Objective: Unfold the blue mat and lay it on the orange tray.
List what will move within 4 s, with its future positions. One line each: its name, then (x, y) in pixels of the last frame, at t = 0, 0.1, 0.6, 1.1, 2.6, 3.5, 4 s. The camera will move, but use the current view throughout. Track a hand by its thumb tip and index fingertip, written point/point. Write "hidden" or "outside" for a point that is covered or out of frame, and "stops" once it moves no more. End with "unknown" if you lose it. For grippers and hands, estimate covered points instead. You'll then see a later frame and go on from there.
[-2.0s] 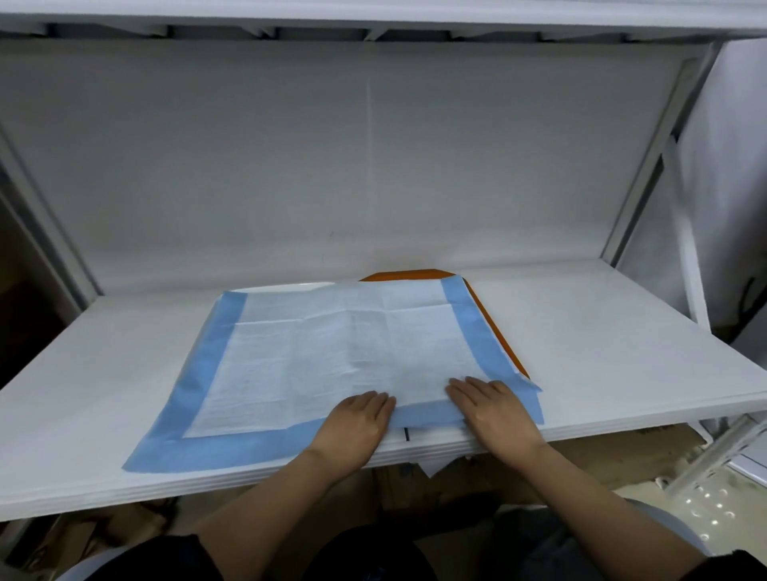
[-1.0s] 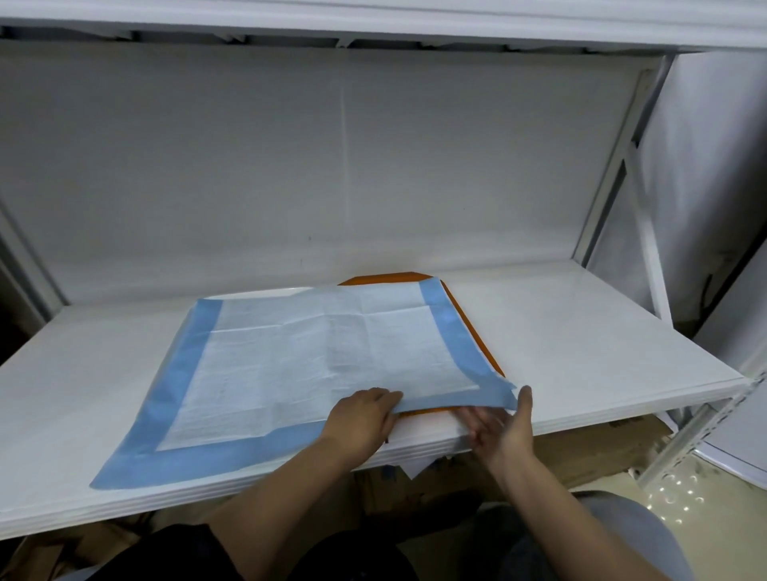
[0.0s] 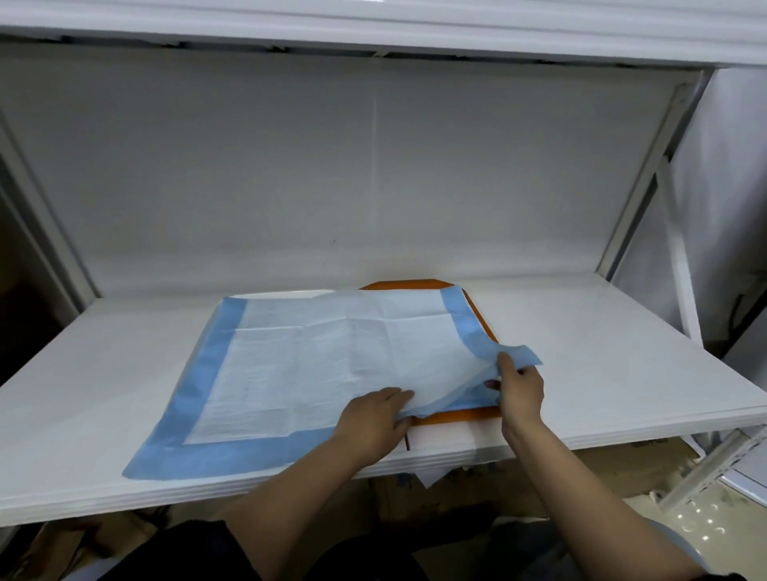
blue-edged absorbent mat: (333, 371) (332, 371) (330, 371) (313, 369) (255, 381) (253, 389) (253, 389)
left hand: (409, 410)/(412, 380) (412, 402)/(414, 385) (433, 433)/(433, 393) (382, 395)/(375, 396) (155, 429)/(149, 440) (155, 461)/(138, 461) (162, 440)/(141, 445)
right hand: (504, 352)/(499, 352) (502, 349)/(501, 344) (478, 390)/(478, 385) (422, 314)/(410, 310) (296, 482)/(267, 459) (344, 465)/(330, 449) (271, 444)/(296, 413)

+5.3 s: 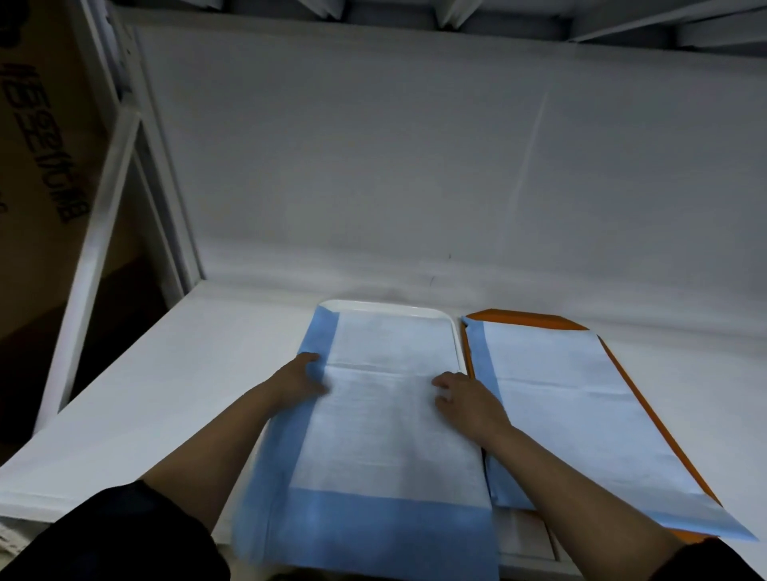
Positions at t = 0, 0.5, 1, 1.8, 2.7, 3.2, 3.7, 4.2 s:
blue-edged absorbent mat: (374, 429) (378, 421) (351, 383) (367, 434) (399, 445) (366, 450) (373, 447) (327, 447)
left hand: (330, 387)/(319, 355) (325, 344)/(344, 321) (299, 319)/(321, 286) (273, 271)/(284, 271) (305, 291)/(307, 290) (303, 278)/(296, 279) (290, 263)/(291, 254) (299, 253)/(300, 246)
right hand: (437, 391)/(432, 380) (430, 385)/(436, 368) (447, 296)/(427, 302) (478, 254)/(451, 254) (504, 261)/(490, 254) (474, 296)/(473, 277) (512, 264)/(493, 266) (426, 324)/(455, 329)

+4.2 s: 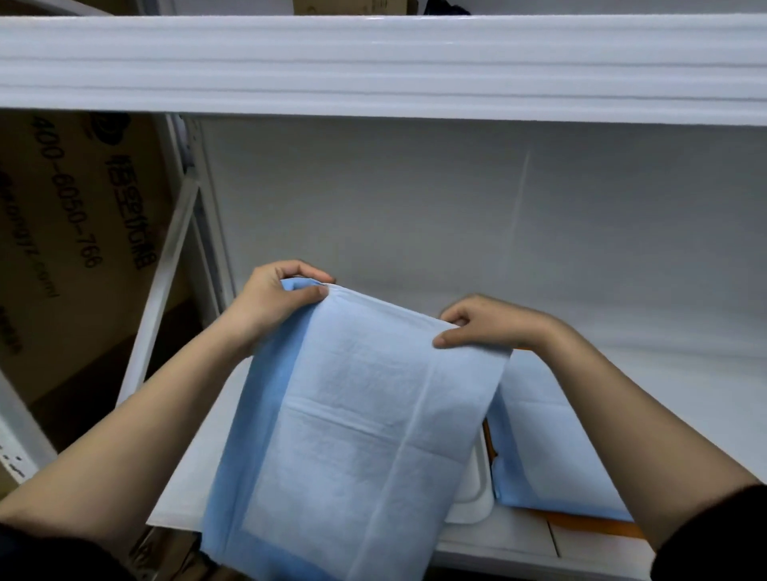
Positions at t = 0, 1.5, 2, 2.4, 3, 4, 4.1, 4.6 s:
blue-edged absorbent mat: (354, 437) (381, 433) (386, 445) (388, 431) (390, 417) (392, 410) (391, 412) (396, 402)
left hand: (331, 287)/(332, 282) (322, 358)/(316, 365) (332, 408)/(332, 365) (318, 384)/(334, 382) (334, 379)/(335, 372) (385, 388)/(370, 364) (384, 385)/(367, 362) (392, 360)/(385, 347)
right hand: (429, 340)/(453, 344) (443, 362)/(452, 353) (441, 407)/(462, 372) (454, 396)/(440, 394) (458, 380)/(454, 372) (406, 380)/(428, 363) (412, 381)/(433, 362) (407, 355)/(409, 346)

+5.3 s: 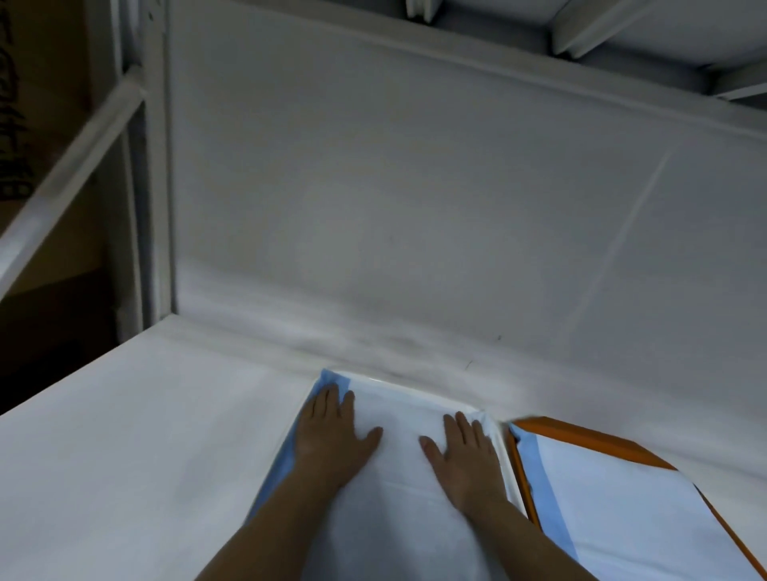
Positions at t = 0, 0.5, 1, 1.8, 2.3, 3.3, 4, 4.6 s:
blue-edged absorbent mat: (386, 491) (383, 561) outside outside outside outside stops
left hand: (383, 426)/(347, 386) (375, 550)/(368, 500) outside outside outside outside outside outside
right hand: (419, 430)/(446, 409) (408, 534)/(400, 493) outside outside outside outside outside outside

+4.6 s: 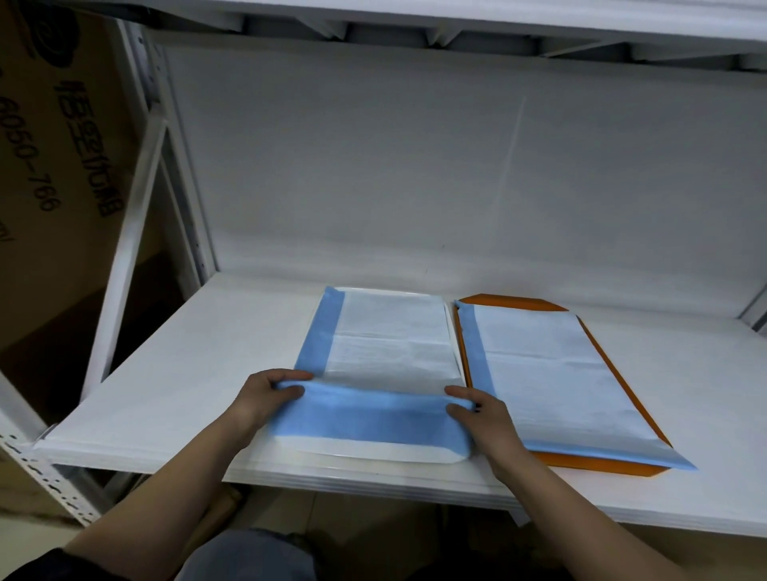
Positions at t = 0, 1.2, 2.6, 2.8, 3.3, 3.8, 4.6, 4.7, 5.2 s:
blue-edged absorbent mat: (379, 365) (381, 349) (379, 355) (378, 356) (379, 360) stops
left hand: (302, 388)/(312, 375) (294, 420)/(317, 405) (371, 454)/(353, 447) (345, 425)/(323, 403) (329, 449)/(324, 408) (345, 399)/(350, 388) (314, 391)/(325, 375) (345, 372)/(343, 360) (362, 379)/(338, 350)
right hand: (450, 403)/(444, 387) (470, 415)/(441, 398) (416, 437)/(436, 445) (431, 438)/(455, 444) (435, 444)/(459, 443) (411, 420)/(404, 420) (436, 405)/(418, 386) (406, 382)/(392, 362) (398, 378)/(420, 356)

